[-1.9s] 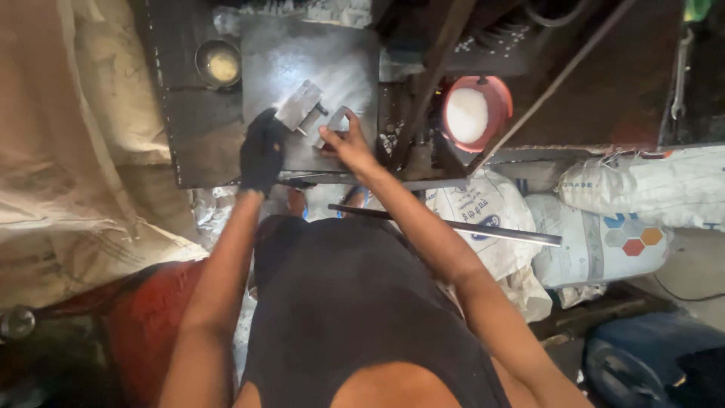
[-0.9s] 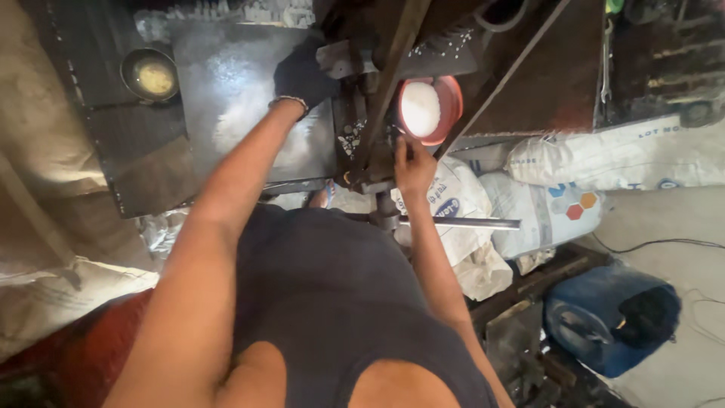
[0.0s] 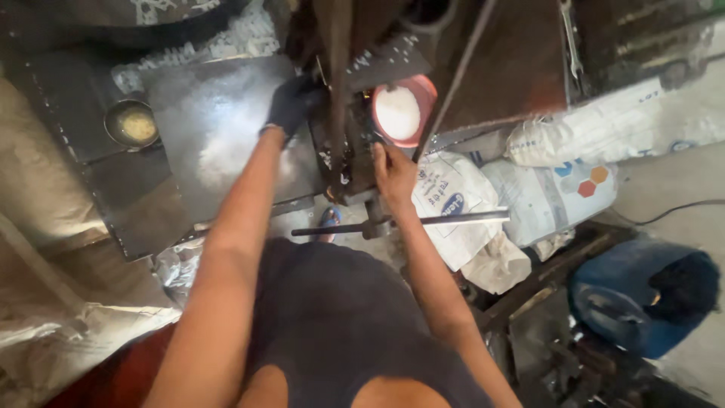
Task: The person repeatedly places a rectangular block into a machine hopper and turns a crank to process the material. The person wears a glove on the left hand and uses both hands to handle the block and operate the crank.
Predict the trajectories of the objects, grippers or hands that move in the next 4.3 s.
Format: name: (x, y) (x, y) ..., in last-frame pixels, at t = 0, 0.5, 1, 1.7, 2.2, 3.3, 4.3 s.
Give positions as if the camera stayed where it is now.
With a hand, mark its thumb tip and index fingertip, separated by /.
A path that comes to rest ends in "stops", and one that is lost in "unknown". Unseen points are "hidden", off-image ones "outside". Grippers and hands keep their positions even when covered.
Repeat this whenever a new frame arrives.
steel crank bar: (397, 224) (362, 246) (395, 233) (395, 228) (438, 236) stops
green machine lever: hidden hidden hidden hidden hidden outside (705, 16)
left hand: (324, 92)/(320, 77) (265, 192)/(268, 187) (304, 263)/(302, 257) (311, 251)/(315, 228) (368, 160)/(377, 155) (373, 155)/(377, 154) (376, 158)/(382, 162)
right hand: (378, 146)/(380, 153) (397, 212)/(399, 210) (468, 223)/(449, 210) (495, 169)/(472, 183) (695, 111)/outside outside outside

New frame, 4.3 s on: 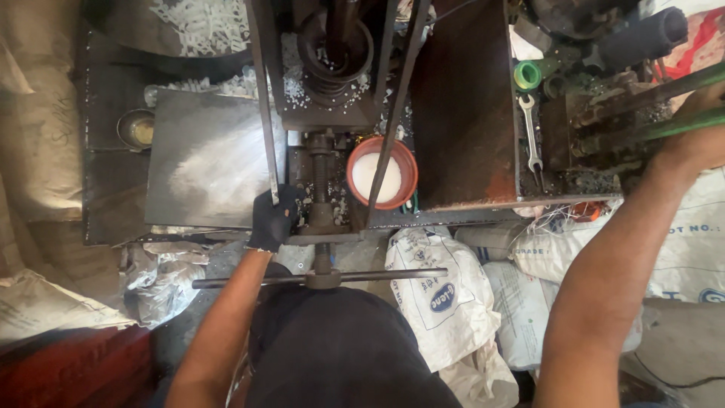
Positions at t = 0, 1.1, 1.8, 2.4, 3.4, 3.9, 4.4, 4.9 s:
steel mold block with guide pins: (301, 138) hidden hidden hidden hidden hidden (187, 136) (190, 138)
steel crank bar: (323, 279) (323, 279) (327, 260) (318, 261) (341, 274) stops
green machine lever: (668, 128) (647, 101) hidden hidden hidden hidden hidden hidden
left hand: (293, 190)/(302, 196) (253, 257)/(256, 242) (244, 273)/(239, 272) (257, 253)/(263, 253) (283, 135)/(279, 122) (277, 122)/(268, 101) (181, 156)/(160, 130) (151, 193)/(156, 187)

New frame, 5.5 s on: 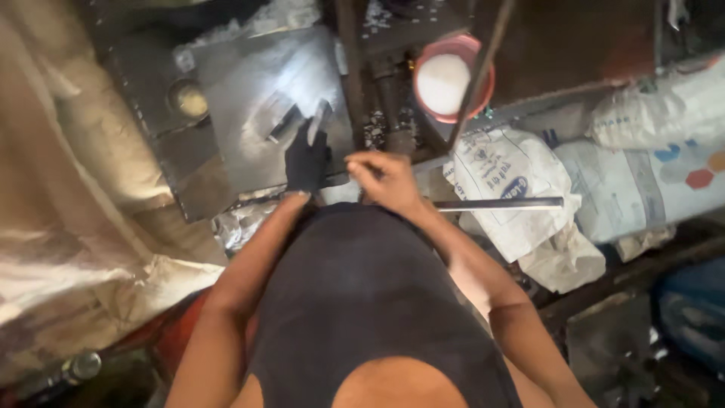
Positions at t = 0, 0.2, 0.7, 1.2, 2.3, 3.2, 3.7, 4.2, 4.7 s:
steel mold block with guide pins: (274, 119) (274, 119) (278, 125) (283, 130) (298, 133) (281, 121) (272, 119) (272, 125) (263, 117)
flat steel mold half: (319, 120) (338, 84) hidden hidden (312, 134) (263, 102) (249, 99) (252, 108) (283, 102)
left hand: (323, 132)/(312, 118) (343, 93)/(333, 78) (331, 76)/(322, 63) (301, 153)/(274, 100) (298, 162)/(296, 101) (254, 94)/(255, 90) (242, 131)/(228, 112) (280, 136)/(242, 113) (300, 155)/(293, 158)
right hand: (353, 163)/(353, 150) (409, 131)/(412, 119) (416, 126)/(419, 114) (416, 118)/(420, 121) (406, 127)/(411, 122) (306, 136)/(306, 137) (303, 97)/(299, 98) (279, 98)/(258, 87) (318, 143)/(314, 135)

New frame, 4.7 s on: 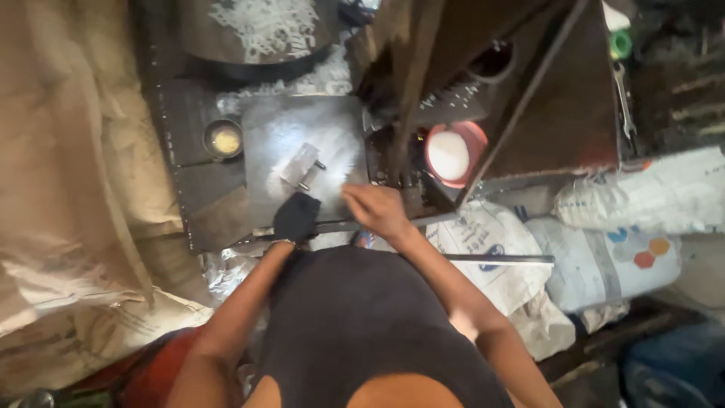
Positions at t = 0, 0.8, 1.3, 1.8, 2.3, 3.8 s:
steel mold block with guide pins: (300, 165) (300, 165) (300, 165) (310, 160) (372, 113) (360, 126)
flat steel mold half: (317, 155) (358, 152) (326, 176) (317, 167) (374, 121) hidden
steel crank bar: (439, 257) (439, 257) (439, 257) (439, 257) (439, 257) (408, 264)
left hand: (320, 202)/(311, 204) (360, 160)/(353, 148) (277, 189)/(267, 177) (315, 181)/(294, 155) (371, 137)/(356, 101) (327, 210)/(331, 205)
right hand: (351, 195)/(349, 188) (409, 193)/(411, 189) (317, 175)/(335, 158) (343, 188)/(341, 179) (430, 181)/(433, 181) (416, 245)/(416, 251)

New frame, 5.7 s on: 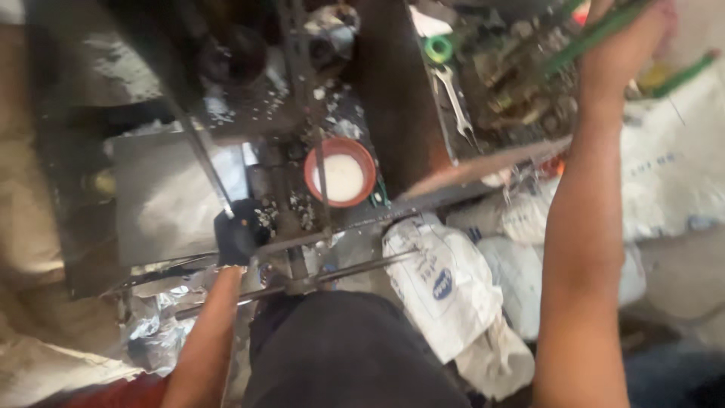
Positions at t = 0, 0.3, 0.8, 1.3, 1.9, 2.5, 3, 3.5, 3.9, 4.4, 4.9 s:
green machine lever: (600, 32) (588, 27) (569, 35) (557, 49) (563, 48) (559, 37) stops
handful of white plastic granules: hidden hidden hidden hidden hidden hidden hidden hidden hidden (332, 175) (350, 155)
left hand: (248, 204)/(257, 204) (243, 211)/(252, 209) (245, 218)/(253, 216) (247, 219)/(254, 218) (243, 218)/(251, 216) (241, 215)/(248, 211) (243, 220)/(249, 214) (243, 210)/(253, 209) (245, 210)/(252, 209) (242, 207)/(249, 206) (234, 212)/(240, 207)
right hand: outside (594, 3)/(589, 21) (587, 3)/(588, 27) (588, 3)/(582, 11) (588, 7)/(585, 13) (619, 90)/(608, 108) (624, 86)/(619, 86) (601, 121)/(602, 127) (325, 169)/(326, 162) (320, 169)/(325, 174) (352, 132)/(351, 146)

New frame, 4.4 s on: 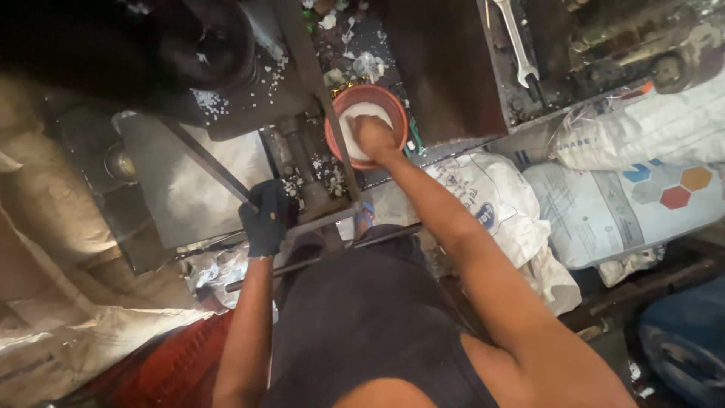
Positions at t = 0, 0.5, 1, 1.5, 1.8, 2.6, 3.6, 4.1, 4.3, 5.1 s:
handful of white plastic granules: (362, 128) (386, 118) outside outside hidden hidden hidden hidden hidden hidden
left hand: (272, 186)/(279, 183) (265, 195)/(270, 187) (276, 195)/(284, 190) (278, 197)/(286, 194) (286, 193)/(287, 188) (264, 196)/(269, 190) (277, 283)/(272, 285) (275, 267)/(271, 267) (275, 263)/(273, 260) (212, 215)/(222, 213)
right hand: (349, 122)/(355, 127) (388, 89)/(388, 108) outside outside outside (372, 137)/(365, 123) (480, 190)/(471, 206) (490, 198)/(472, 219) (458, 237)/(435, 260) (229, 261)/(228, 263)

